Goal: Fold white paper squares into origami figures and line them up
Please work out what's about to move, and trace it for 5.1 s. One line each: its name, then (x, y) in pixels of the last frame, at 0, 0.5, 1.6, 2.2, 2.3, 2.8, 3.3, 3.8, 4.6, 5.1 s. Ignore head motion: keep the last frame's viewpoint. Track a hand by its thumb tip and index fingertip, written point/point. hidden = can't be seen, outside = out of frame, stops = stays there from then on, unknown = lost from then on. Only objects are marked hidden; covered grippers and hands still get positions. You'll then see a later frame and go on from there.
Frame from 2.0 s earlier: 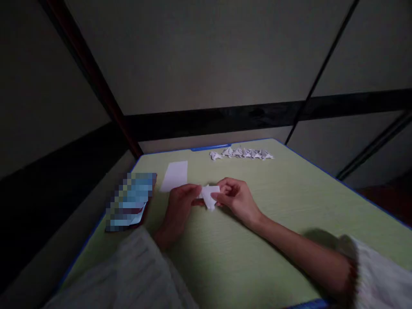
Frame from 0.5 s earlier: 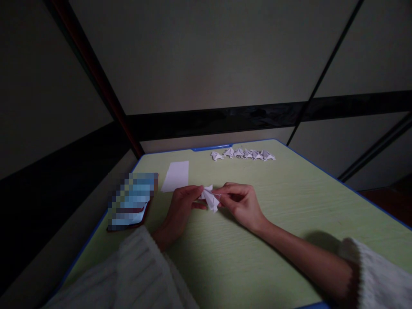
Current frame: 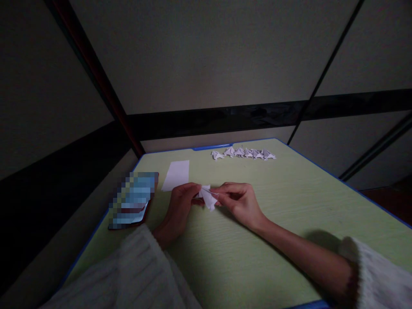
white origami figure: (208, 197) (208, 199) (203, 198) (208, 202) (208, 202) (209, 207) (207, 202) (207, 187) (204, 188) (209, 182)
left hand: (203, 188)/(204, 193) (207, 188)/(210, 196) (209, 193)/(205, 202) (208, 191)/(204, 202) (206, 187)/(205, 199) (213, 196)/(206, 209) (206, 187)/(205, 200) (211, 192)/(212, 201) (206, 185)/(207, 192) (200, 181)/(200, 181)
right hand: (213, 196)/(209, 194) (212, 197)/(209, 194) (209, 201)/(212, 197) (208, 203)/(213, 207) (208, 202)/(214, 207) (207, 204)/(217, 209) (209, 196)/(217, 205) (212, 191)/(218, 197) (210, 193)/(216, 199) (216, 188)/(219, 193)

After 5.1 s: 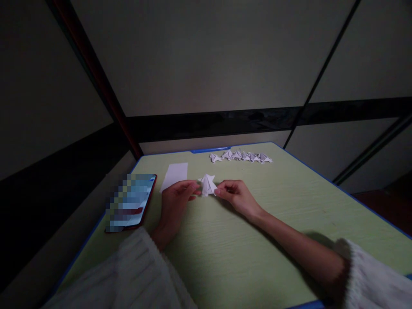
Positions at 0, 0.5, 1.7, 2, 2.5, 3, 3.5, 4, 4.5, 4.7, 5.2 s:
white origami figure: (208, 185) (250, 164) (266, 160) stops
white paper sheet: (176, 175) (176, 175) (176, 175) (180, 176) (181, 175) (212, 176) (223, 215) (200, 193) (216, 195) stops
left hand: (199, 184)/(199, 184) (202, 189)/(203, 190) (187, 191)/(181, 175) (187, 192)/(186, 186) (181, 189)/(189, 192) (185, 183)/(186, 183) (214, 197)/(215, 196) (194, 186)/(194, 185) (211, 203)/(216, 198) (202, 188)/(210, 191) (211, 194)/(212, 202)
right hand: (214, 190)/(217, 195) (253, 168)/(254, 172) (269, 167)/(266, 165) (258, 167)/(254, 168) (222, 201)/(217, 206) (219, 183)/(221, 181) (218, 197)/(216, 183) (220, 203)/(219, 203) (221, 189)/(227, 193) (222, 187)/(229, 193) (223, 187)/(230, 194)

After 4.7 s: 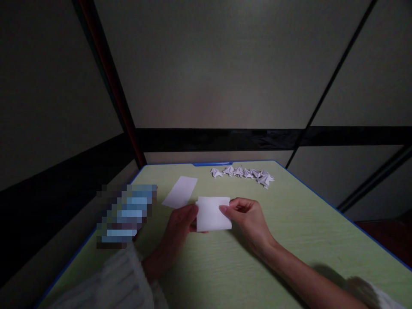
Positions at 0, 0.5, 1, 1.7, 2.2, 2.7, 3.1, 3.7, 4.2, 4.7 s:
white paper sheet: (214, 214) (213, 215) (213, 215) (213, 217) (218, 235) (209, 212) (204, 207) (205, 209) (215, 240) (210, 238)
left hand: (200, 206)/(208, 209) (209, 213)/(210, 221) (207, 212)/(207, 224) (207, 212)/(202, 228) (218, 241)/(218, 255) (210, 219)/(211, 230) (208, 215)/(209, 221) (210, 217)/(211, 223) (210, 220)/(208, 226) (204, 217)/(202, 228)
right hand: (220, 207)/(227, 213) (221, 207)/(228, 215) (221, 206)/(229, 215) (221, 207)/(235, 210) (215, 218)/(222, 196) (222, 206)/(235, 196) (212, 219)/(212, 218) (218, 219)/(224, 179) (215, 220)/(217, 224) (226, 222)/(222, 228)

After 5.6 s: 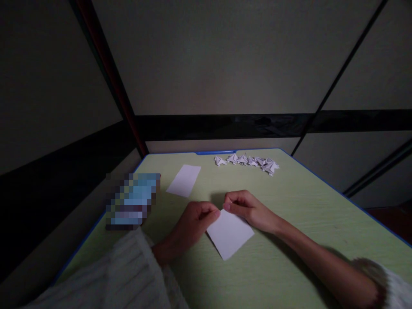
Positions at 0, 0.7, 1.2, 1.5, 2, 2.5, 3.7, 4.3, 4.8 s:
white paper sheet: (229, 233) (238, 204) (213, 214) (209, 205) (212, 208) (214, 201) (215, 204) (220, 208) (220, 205)
left hand: (220, 213)/(218, 224) (207, 196)/(211, 203) (209, 199)/(206, 211) (203, 193)/(202, 201) (213, 202)/(216, 210) (216, 202)/(215, 196) (217, 205)/(220, 207) (223, 212)/(216, 225) (224, 208)/(220, 221)
right hand: (222, 206)/(231, 215) (240, 182)/(245, 189) (232, 191)/(236, 198) (225, 211)/(217, 205) (219, 206)/(224, 208) (220, 201)/(225, 202) (221, 199)/(234, 188) (216, 203)/(224, 197) (226, 185)/(226, 184)

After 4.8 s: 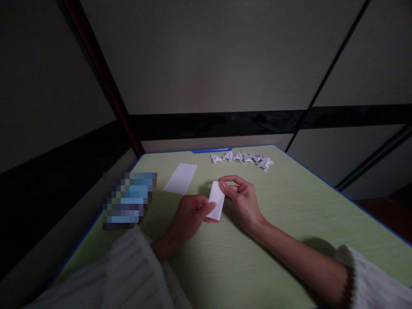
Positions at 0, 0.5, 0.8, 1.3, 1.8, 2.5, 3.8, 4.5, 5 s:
white paper sheet: (216, 201) (212, 195) (214, 204) (205, 204) (211, 201) (213, 223) (210, 206) (197, 201) (206, 203)
left hand: (219, 204)/(216, 216) (215, 201)/(214, 210) (217, 204)/(218, 216) (200, 192)/(197, 212) (207, 193)/(208, 211) (214, 207)/(209, 220) (206, 194)/(204, 204) (188, 185)/(187, 196) (201, 189)/(199, 199)
right hand: (221, 181)/(221, 180) (211, 194)/(214, 207) (212, 196)/(218, 210) (211, 200)/(219, 215) (217, 187)/(221, 200) (211, 197)/(222, 208) (212, 198)/(216, 206) (212, 205)/(214, 208) (210, 199)/(215, 205)

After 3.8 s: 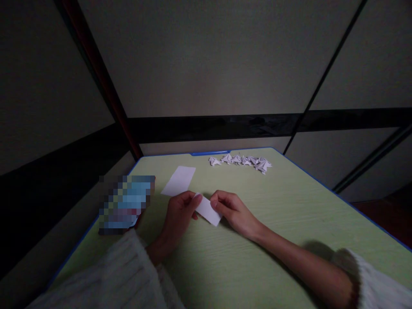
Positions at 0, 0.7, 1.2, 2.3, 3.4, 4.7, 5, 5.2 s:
white paper sheet: (208, 209) (195, 205) (204, 207) (211, 221) (209, 204) (203, 195) (206, 194) (210, 197)
left hand: (204, 197)/(202, 207) (186, 188)/(185, 200) (199, 192)/(197, 203) (220, 220)/(215, 218) (200, 194)/(196, 200) (207, 197)/(206, 196) (209, 200)/(210, 197) (212, 202)/(213, 210)
right hand: (210, 201)/(214, 210) (210, 208)/(212, 212) (208, 202)/(213, 209) (211, 239)/(220, 224) (210, 207)/(218, 211) (212, 212)/(206, 213) (215, 198)/(217, 202) (216, 197)/(220, 201)

